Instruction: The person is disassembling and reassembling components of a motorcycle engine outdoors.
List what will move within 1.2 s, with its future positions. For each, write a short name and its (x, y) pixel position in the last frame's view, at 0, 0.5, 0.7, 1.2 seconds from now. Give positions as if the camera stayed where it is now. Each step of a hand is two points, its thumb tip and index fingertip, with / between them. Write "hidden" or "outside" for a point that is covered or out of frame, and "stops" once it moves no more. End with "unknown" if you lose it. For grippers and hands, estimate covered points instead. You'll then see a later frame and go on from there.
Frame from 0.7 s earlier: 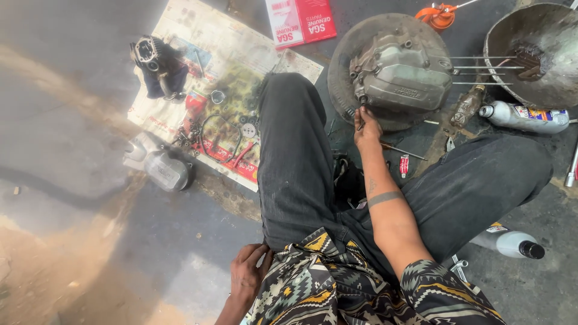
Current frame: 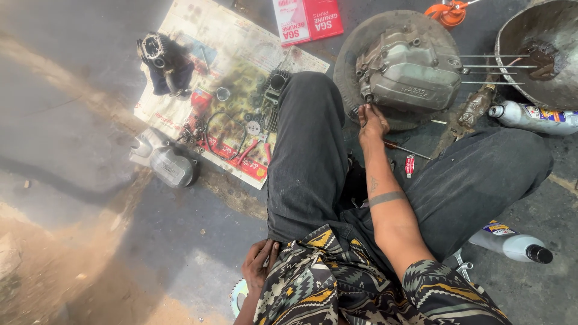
left hand: (277, 245)/(272, 239) (276, 250)/(269, 242) (259, 282)/(260, 268) (274, 261)/(259, 250)

